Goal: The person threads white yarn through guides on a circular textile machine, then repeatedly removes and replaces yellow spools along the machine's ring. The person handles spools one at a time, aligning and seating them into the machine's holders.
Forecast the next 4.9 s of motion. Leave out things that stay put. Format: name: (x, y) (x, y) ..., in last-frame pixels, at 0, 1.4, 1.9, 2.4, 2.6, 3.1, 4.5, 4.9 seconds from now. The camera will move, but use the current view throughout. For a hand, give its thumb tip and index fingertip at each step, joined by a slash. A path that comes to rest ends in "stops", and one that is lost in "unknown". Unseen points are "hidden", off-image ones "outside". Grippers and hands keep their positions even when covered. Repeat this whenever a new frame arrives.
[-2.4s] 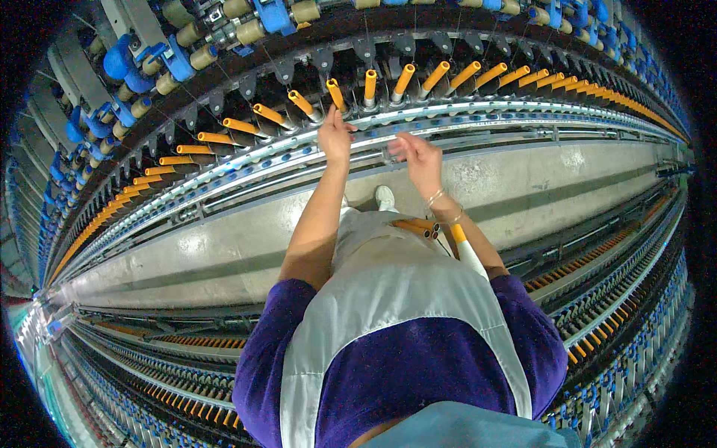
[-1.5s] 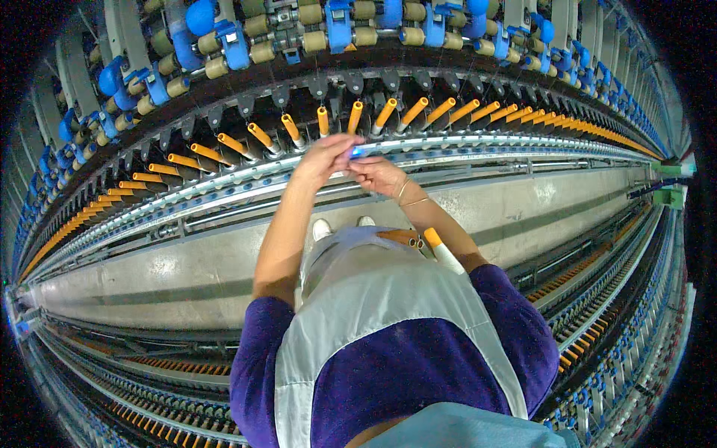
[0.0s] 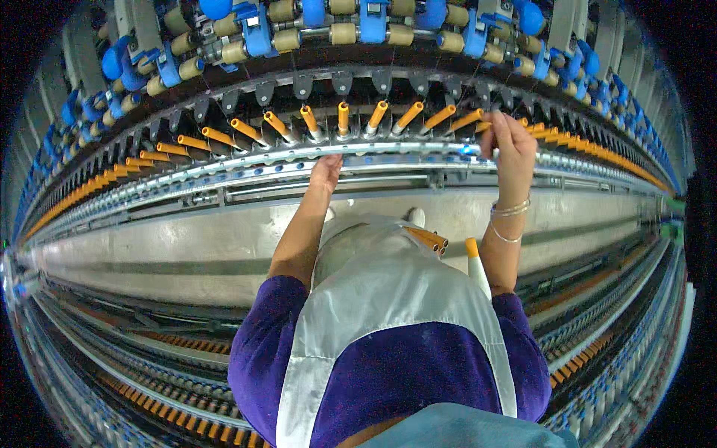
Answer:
yellow spool, nearly empty: (485, 125) (361, 186) (317, 190) (190, 225) (196, 208) (241, 173) (336, 119) (336, 119)
left hand: (334, 153)/(334, 149) (350, 122)/(371, 119) (315, 212)/(315, 197) (197, 226)/(194, 215) (200, 214)/(195, 209) (243, 173)/(244, 161) (359, 163)/(362, 159) (364, 68)/(372, 65)
right hand: (500, 116)/(484, 118) (334, 183)/(341, 188) (363, 187)/(363, 188) (337, 144)/(343, 145) (349, 154)/(351, 153) (381, 144)/(384, 146) (356, 140)/(361, 143) outside

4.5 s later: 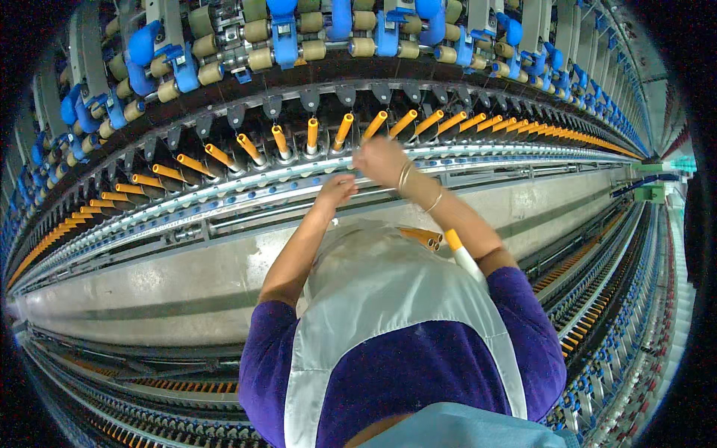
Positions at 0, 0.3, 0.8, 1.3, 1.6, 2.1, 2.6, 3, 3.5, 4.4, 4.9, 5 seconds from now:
left hand: (352, 176)/(354, 172) (365, 80)/(368, 79) (440, 281)/(455, 267) (501, 249)/(492, 251) (526, 215)/(526, 220) (564, 209)/(561, 205) (569, 184)/(564, 182) (618, 222)/(618, 227) (611, 191)/(610, 191) (627, 248)/(628, 251) (644, 251)/(643, 253) (642, 249)/(640, 253)
right hand: (362, 148)/(366, 151) outside (391, 7)/(394, 6) (479, 248)/(485, 242) (544, 245)/(544, 236) (589, 240)/(584, 241) (587, 223)/(583, 219) (604, 214)/(601, 213) (608, 228)/(607, 227) (618, 240)/(617, 241) (635, 243)/(634, 245) (636, 241)/(634, 242)

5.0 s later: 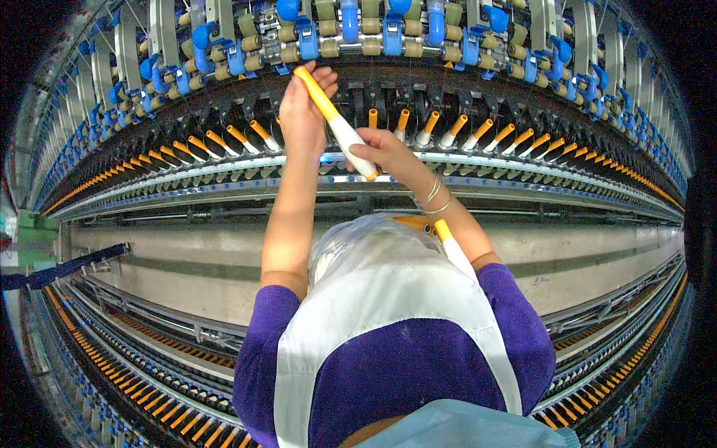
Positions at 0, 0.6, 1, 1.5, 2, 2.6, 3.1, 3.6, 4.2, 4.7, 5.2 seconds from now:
yellow spool with white yarn: (335, 121) (411, 96) (432, 88) (448, 94) (448, 94) (442, 97) (452, 95) (443, 98) (442, 97) (446, 90) (424, 96)
clear tube with blue nozzle: (350, 16) (350, 16) (350, 16) (350, 16) (350, 16) (337, 5) (341, 1) (326, 2) (337, 3) (332, 2) outside
left hand: (297, 75)/(313, 64) (350, 49)/(344, 45) (324, 43)/(327, 36) (323, 38)/(334, 30) (336, 112)/(325, 116) (331, 36)/(327, 24) (340, 35)/(326, 33) (320, 34)/(309, 34) (331, 38)/(321, 37) (323, 38)/(313, 42) (329, 42)/(318, 41)
right hand: (351, 149)/(343, 146) (412, 125)/(406, 116) (435, 117)/(422, 111) (450, 125)/(435, 118) (455, 125)/(438, 116) (446, 127)/(432, 118) (453, 121)/(438, 116) (445, 124)/(430, 115) (443, 122)/(430, 120) (448, 113)/(432, 109) (435, 130)/(422, 123)

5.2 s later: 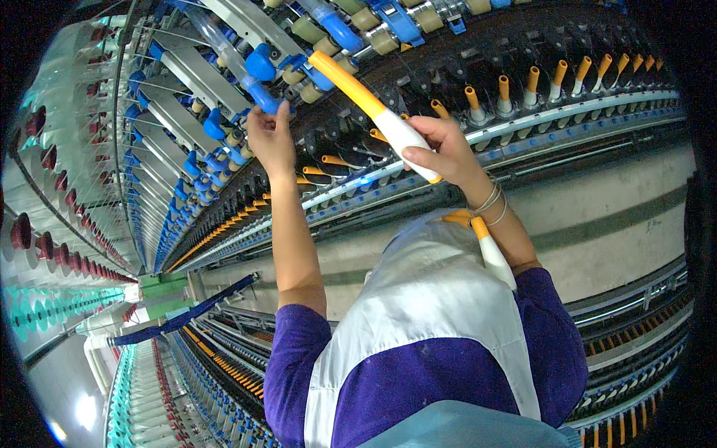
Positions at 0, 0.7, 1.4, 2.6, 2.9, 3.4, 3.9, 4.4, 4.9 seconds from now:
yellow spool with white yarn: (381, 115) (336, 101) (290, 79) (305, 96) (313, 103) (386, 112) (403, 106) (365, 128) (322, 172)
clear tube with blue nozzle: (245, 77) (228, 79) (261, 54) (255, 48) (254, 47) (268, 66) (262, 74) (265, 81) hidden
left hand: (283, 104)/(275, 108) (264, 117)/(251, 106) (286, 82)/(278, 68) (280, 126)/(275, 113) (287, 76)/(278, 70) (290, 80)/(269, 69) (284, 84)/(260, 78) (297, 110)/(274, 99) (284, 147)/(299, 133)
right hand: (406, 151)/(398, 142) (345, 146)/(332, 119) (285, 89)/(268, 75) (314, 124)/(311, 101) (323, 132)/(320, 107) (387, 144)/(379, 129) (406, 136)/(395, 120) (376, 154)/(369, 155) (337, 184)/(333, 175)

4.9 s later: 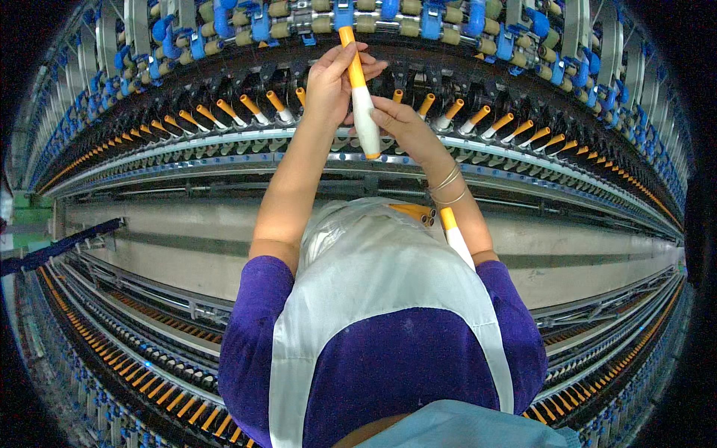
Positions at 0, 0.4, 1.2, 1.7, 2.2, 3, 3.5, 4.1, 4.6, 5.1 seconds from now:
yellow spool with white yarn: (360, 93) (356, 88) (375, 68) (391, 43) (385, 27) (392, 31) (402, 46) (334, 177) (209, 178) (216, 149)
left hand: (350, 47)/(365, 47) (342, 35)/(361, 38) (389, 18)/(402, 16) outside outside outside outside (348, 185)/(361, 180) (209, 174)/(210, 169) (211, 134)/(221, 133)
right hand: (372, 111)/(357, 104) (367, 88)/(359, 85) (379, 59)/(377, 69) (419, 47)/(403, 44) (415, 60)/(403, 49) (422, 66)/(424, 62) (466, 70)/(454, 74) (391, 143)/(401, 144) (356, 148)/(358, 145) (361, 124)/(363, 120)

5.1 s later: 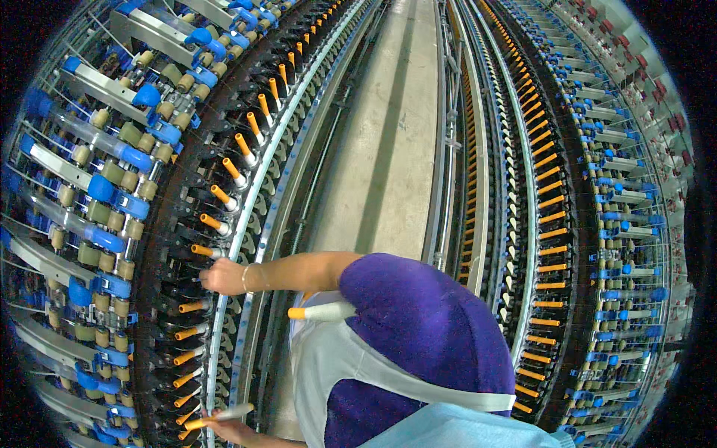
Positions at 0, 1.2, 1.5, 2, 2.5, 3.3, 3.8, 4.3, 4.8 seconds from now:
yellow spool with white yarn: (220, 417) (199, 281) stops
yellow spool with white yarn: (193, 307) (193, 307) (193, 307) (193, 307) (193, 307) (192, 307) (137, 350) (112, 335) (120, 327)
left hand: (205, 418)/(205, 408) (245, 277)/(248, 274) (254, 272)/(258, 269) (153, 254)/(154, 246) (240, 300)/(244, 297) (181, 294)/(169, 299) (80, 345)/(74, 310) (60, 320)/(58, 295) (60, 299)/(60, 265)
right hand: (218, 287)/(215, 284) (94, 281)/(105, 291) (191, 246)/(190, 244) (96, 227)/(95, 219) (82, 245)/(83, 240) (208, 239)/(206, 236) (195, 324)/(179, 324) (162, 307)/(143, 303) (117, 296)/(106, 291)

